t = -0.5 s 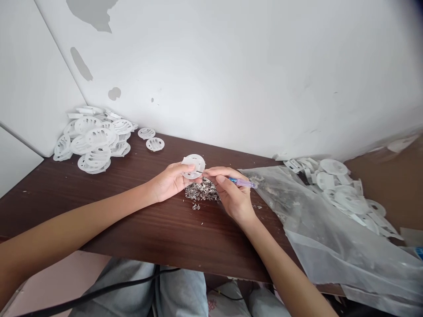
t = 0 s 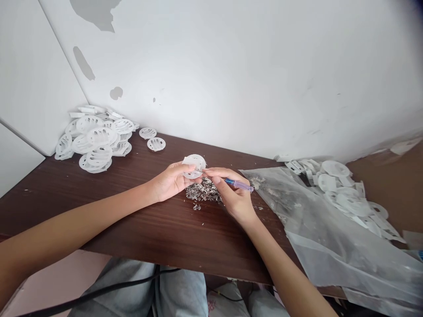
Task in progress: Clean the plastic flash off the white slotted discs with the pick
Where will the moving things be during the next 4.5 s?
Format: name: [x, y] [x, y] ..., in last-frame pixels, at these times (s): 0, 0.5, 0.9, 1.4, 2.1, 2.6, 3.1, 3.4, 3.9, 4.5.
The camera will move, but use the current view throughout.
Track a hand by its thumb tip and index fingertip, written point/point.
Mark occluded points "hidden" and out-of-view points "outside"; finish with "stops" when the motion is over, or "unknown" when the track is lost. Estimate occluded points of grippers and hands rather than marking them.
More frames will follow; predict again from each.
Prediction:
white slotted plastic disc: [194, 166] [193, 163] [193, 163] [192, 163] [195, 167] [193, 165] [192, 165] [195, 168] [196, 171] [218, 209]
pick with translucent purple-blue handle: [235, 183] [248, 184] [211, 171] [207, 174] [203, 175] [210, 174] [209, 175] [213, 177] [225, 178] [257, 172]
left hand: [197, 166]/[200, 166] [196, 165]/[198, 164] [201, 168]/[203, 166] [201, 168]/[200, 165] [199, 174]/[196, 178] [199, 169]/[196, 160] [200, 173]/[195, 159] [202, 177]/[198, 162] [202, 179]/[201, 167] [209, 206]/[215, 215]
right hand: [212, 177]/[206, 174] [225, 176]/[213, 179] [206, 179]/[207, 172] [208, 177]/[209, 179] [205, 178]/[209, 186] [208, 176]/[208, 181] [206, 178]/[207, 181] [203, 180]/[210, 180] [212, 174]/[220, 184] [275, 157]/[252, 183]

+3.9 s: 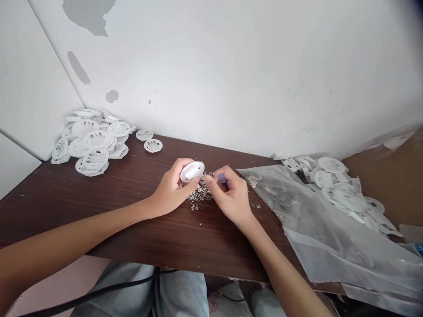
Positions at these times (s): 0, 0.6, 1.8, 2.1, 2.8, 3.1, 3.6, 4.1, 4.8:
white slotted plastic disc: [192, 172] [215, 209] [216, 212] [215, 212] [217, 212] [217, 212] [218, 214] [219, 215] [217, 206]
pick with translucent purple-blue handle: [221, 178] [251, 171] [250, 178] [250, 177] [252, 181] [253, 182] [254, 186] [252, 184] [256, 179]
left hand: [199, 180]/[198, 168] [206, 206]/[213, 215] [208, 210]/[212, 212] [208, 210]/[212, 212] [208, 210]/[211, 211] [208, 210]/[211, 212] [207, 209]/[211, 215] [209, 210]/[214, 213] [207, 204]/[211, 201]
right hand: [208, 174]/[217, 184] [268, 155]/[248, 182] [268, 159]/[248, 190] [266, 160]/[248, 189] [270, 161]/[249, 193] [271, 162]/[248, 194] [272, 166]/[250, 199] [273, 164]/[247, 197] [277, 159]/[252, 189]

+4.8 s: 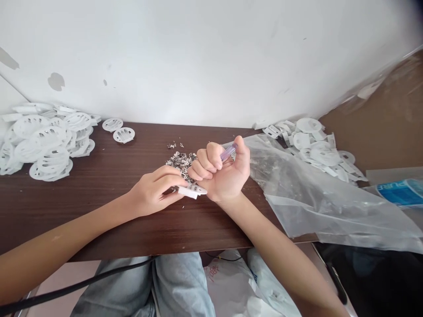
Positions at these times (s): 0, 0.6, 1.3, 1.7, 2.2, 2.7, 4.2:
white slotted plastic disc: [192, 189] [168, 153] [161, 151] [161, 154] [161, 157] [166, 164] [163, 154]
pick with translucent purple-blue handle: [225, 154] [202, 157] [183, 160] [176, 161] [177, 162] [178, 163] [174, 160]
left hand: [182, 189]/[185, 185] [175, 163]/[175, 153] [171, 159]/[172, 155] [168, 162]/[165, 163] [168, 165]/[165, 168] [171, 167]/[174, 169] [169, 160]/[173, 148]
right hand: [243, 128]/[224, 166] [203, 142]/[200, 160] [178, 161]/[180, 164] [176, 164]/[178, 167] [176, 166]/[179, 172] [179, 166]/[183, 174] [175, 164]/[175, 170]

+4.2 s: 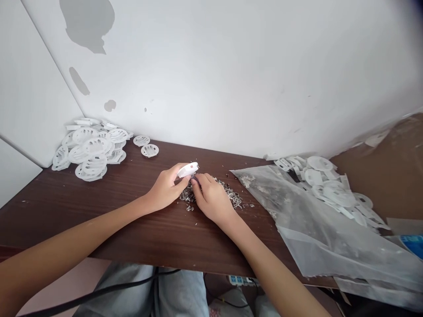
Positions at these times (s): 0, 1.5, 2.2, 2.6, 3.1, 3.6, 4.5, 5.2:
white slotted plastic disc: [188, 170] [190, 170] [173, 147] [146, 138] [121, 135] stops
white slotted plastic disc: hidden hidden hidden hidden hidden hidden [176, 170] [184, 153]
pick with translucent purple-blue handle: [194, 177] [194, 180] [229, 158] [285, 161] [272, 151] [272, 151] [192, 162] [214, 164]
left hand: [191, 176]/[195, 166] [189, 178]/[191, 176] [175, 157]/[176, 148] [148, 142]/[152, 139] [164, 155]/[165, 143] [167, 160]/[172, 152] [176, 153]/[183, 150] [191, 146]/[187, 149]
right hand: [194, 181]/[193, 186] [193, 183]/[194, 193] [227, 159]/[226, 157] [283, 165]/[285, 163] [266, 156]/[278, 157] [263, 155]/[279, 155] [177, 178]/[178, 159] [218, 163]/[214, 165]

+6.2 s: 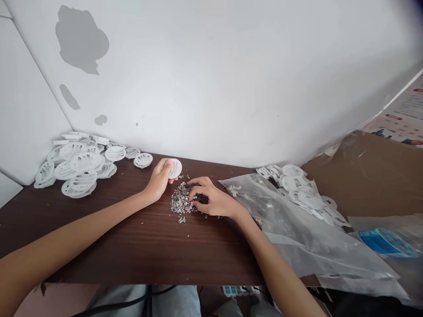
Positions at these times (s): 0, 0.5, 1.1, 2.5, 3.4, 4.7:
white slotted plastic disc: [172, 168] [173, 169] [185, 182] [188, 188] [198, 179] [197, 177]
left hand: [173, 159]/[175, 165] [173, 159]/[175, 168] [186, 173]/[187, 178] [188, 188]/[193, 178] [191, 184]/[190, 187] [189, 182]/[187, 182]
right hand: [196, 204]/[191, 203] [195, 204]/[191, 204] [193, 182]/[195, 184] [192, 181]/[195, 185] [200, 179]/[204, 177] [197, 179]/[201, 180]

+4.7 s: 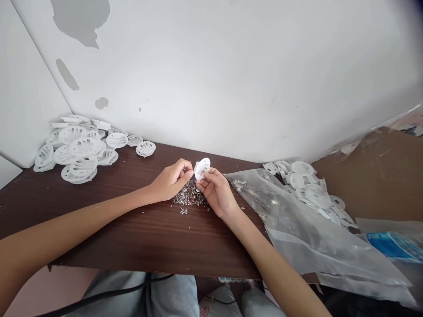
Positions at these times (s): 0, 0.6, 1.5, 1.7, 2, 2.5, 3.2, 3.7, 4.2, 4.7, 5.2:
white slotted plastic disc: [202, 168] [203, 168] [208, 165] [208, 170] [198, 179] [195, 176] [198, 176] [195, 174] [192, 177] [195, 169] [183, 160]
left hand: [193, 173]/[191, 173] [192, 174]/[192, 172] [190, 169]/[188, 176] [193, 173]/[191, 169] [197, 176]/[198, 177] [198, 175]/[195, 179] [199, 174]/[196, 178] [195, 173]/[195, 176] [192, 172]/[190, 175] [188, 156]/[198, 169] [189, 163]/[186, 154]
right hand: [202, 171]/[205, 171] [203, 170]/[206, 172] [208, 168]/[211, 167] [206, 172]/[208, 169] [197, 179]/[200, 178] [195, 179]/[196, 171] [198, 177]/[201, 170] [196, 177]/[199, 170] [193, 176]/[195, 174] [202, 175]/[206, 171] [204, 179]/[200, 175]

